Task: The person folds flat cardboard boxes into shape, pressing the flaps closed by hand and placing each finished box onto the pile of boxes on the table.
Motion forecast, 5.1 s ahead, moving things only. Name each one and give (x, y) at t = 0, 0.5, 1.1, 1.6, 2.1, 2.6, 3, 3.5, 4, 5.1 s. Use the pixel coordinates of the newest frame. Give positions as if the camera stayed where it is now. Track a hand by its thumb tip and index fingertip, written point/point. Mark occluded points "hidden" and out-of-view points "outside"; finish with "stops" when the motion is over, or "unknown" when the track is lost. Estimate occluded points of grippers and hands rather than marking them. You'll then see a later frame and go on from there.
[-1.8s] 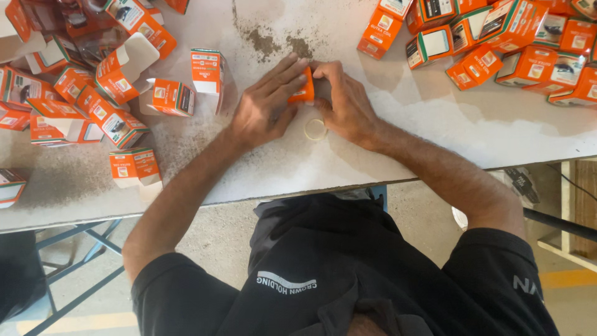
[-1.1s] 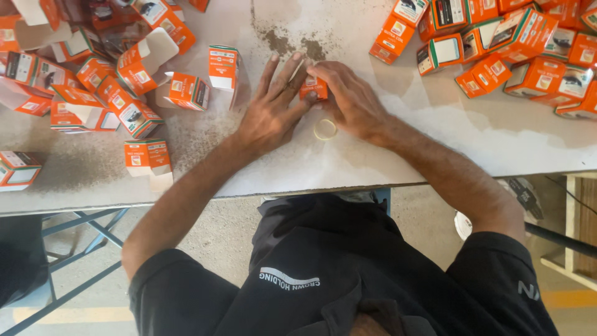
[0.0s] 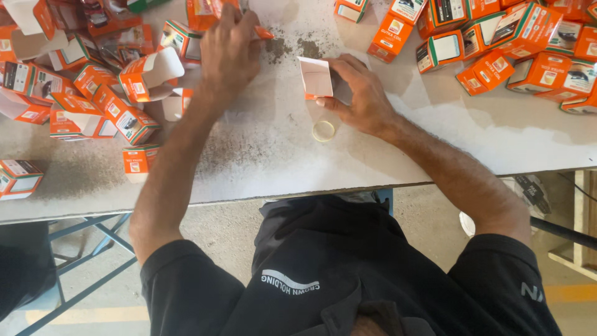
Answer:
orange cardboard box: (180, 42) (180, 42) (180, 42) (180, 42) (180, 42) (180, 42) (237, 58) (311, 78) (321, 76) (321, 74)
orange cardboard box: (147, 77) (147, 77) (147, 77) (147, 77) (147, 77) (147, 77) (147, 77) (233, 96) (238, 61) (238, 61)
orange and green plastic packet: (256, 30) (316, 85) (313, 81) (308, 82) hidden hidden hidden hidden hidden hidden
orange and green plastic packet: (205, 12) (205, 12) (205, 12) (205, 12) (205, 12) (205, 12) (205, 12) (205, 12) (267, 10) (318, 78)
left hand: (255, 35)/(250, 18) (311, 100)/(320, 85) (314, 72)/(301, 48) (290, 87)/(307, 72) (310, 106)/(311, 83) (308, 97)/(300, 99) (237, 53)/(204, 18) (326, 99)/(315, 39) (272, 11)/outside (319, 77)/(305, 53)
right hand: (318, 103)/(323, 62) (326, 100)/(324, 71) (318, 105)/(334, 58) (326, 101)/(315, 68) (326, 101)/(333, 81) (319, 104)/(325, 71) (358, 47)/(387, 4) (319, 94)/(311, 60) (321, 97)/(326, 58) (326, 103)/(331, 63)

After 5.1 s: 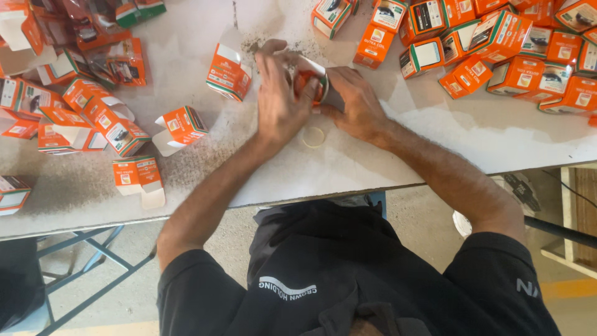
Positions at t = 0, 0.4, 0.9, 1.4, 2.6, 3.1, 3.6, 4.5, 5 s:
orange cardboard box: (229, 72) (229, 72) (229, 72) (229, 72) (315, 97) (267, 51) (217, 3) (313, 99) (311, 94)
orange and green plastic packet: (119, 63) (119, 63) (119, 63) (119, 63) (135, 55) (188, 45) (194, 51) (284, 110) (313, 100)
left hand: (309, 85)/(294, 63) (307, 85)/(306, 74) (300, 78)/(307, 63) (311, 102)/(306, 92) (155, 70)/(124, 49) (194, 60)/(182, 43) (206, 62)/(192, 31) (280, 124)/(281, 118) (311, 112)/(314, 100)
right hand: (317, 111)/(321, 72) (320, 109)/(315, 77) (319, 107)/(320, 90) (317, 105)/(329, 77) (306, 119)/(305, 79) unknown

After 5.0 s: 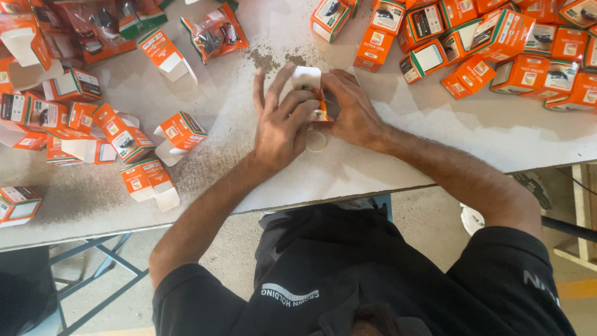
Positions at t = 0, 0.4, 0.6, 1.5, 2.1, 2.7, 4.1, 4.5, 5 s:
orange cardboard box: (164, 54) (164, 54) (164, 54) (164, 54) (164, 54) (164, 54) (312, 96) (315, 98) (304, 93)
orange cardboard box: (183, 132) (183, 132) (183, 132) (183, 132) (183, 132) (183, 132) (183, 132) (190, 153) (191, 152)
orange cardboard box: hidden hidden hidden hidden hidden hidden hidden (165, 105) (165, 123)
orange and green plastic packet: (314, 105) (305, 99) (304, 98) hidden hidden hidden hidden hidden hidden
orange and green plastic packet: (215, 34) (215, 34) (215, 34) (215, 34) (215, 34) (215, 34) (220, 24) (292, 102) (309, 99)
left hand: (314, 115)/(316, 104) (305, 96)/(297, 90) (305, 94)/(292, 92) (305, 118)/(309, 97) (307, 123)/(305, 112) (306, 125)/(302, 115) (236, 33)/(220, 15) (288, 113)/(279, 107) (313, 108)/(304, 91)
right hand: (311, 126)/(312, 83) (307, 125)/(323, 77) (310, 123)/(316, 83) (314, 123)/(324, 98) (310, 123)/(324, 95) (311, 125)/(325, 120) (308, 114)/(310, 75) (318, 117)/(314, 81) (313, 120)/(313, 83)

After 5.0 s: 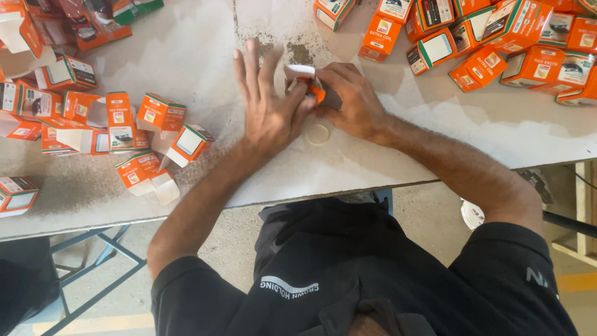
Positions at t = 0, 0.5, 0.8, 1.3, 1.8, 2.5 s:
left hand: (315, 100)/(305, 82) (304, 75)/(298, 69) (297, 95)/(299, 78) (297, 82)/(300, 72) (309, 107)/(302, 95) (223, 141)/(196, 123)
right hand: (315, 112)/(314, 74) (315, 109)/(319, 62) (319, 107)/(303, 72) (315, 109)/(313, 91) (312, 109)/(320, 78) (310, 104)/(315, 73)

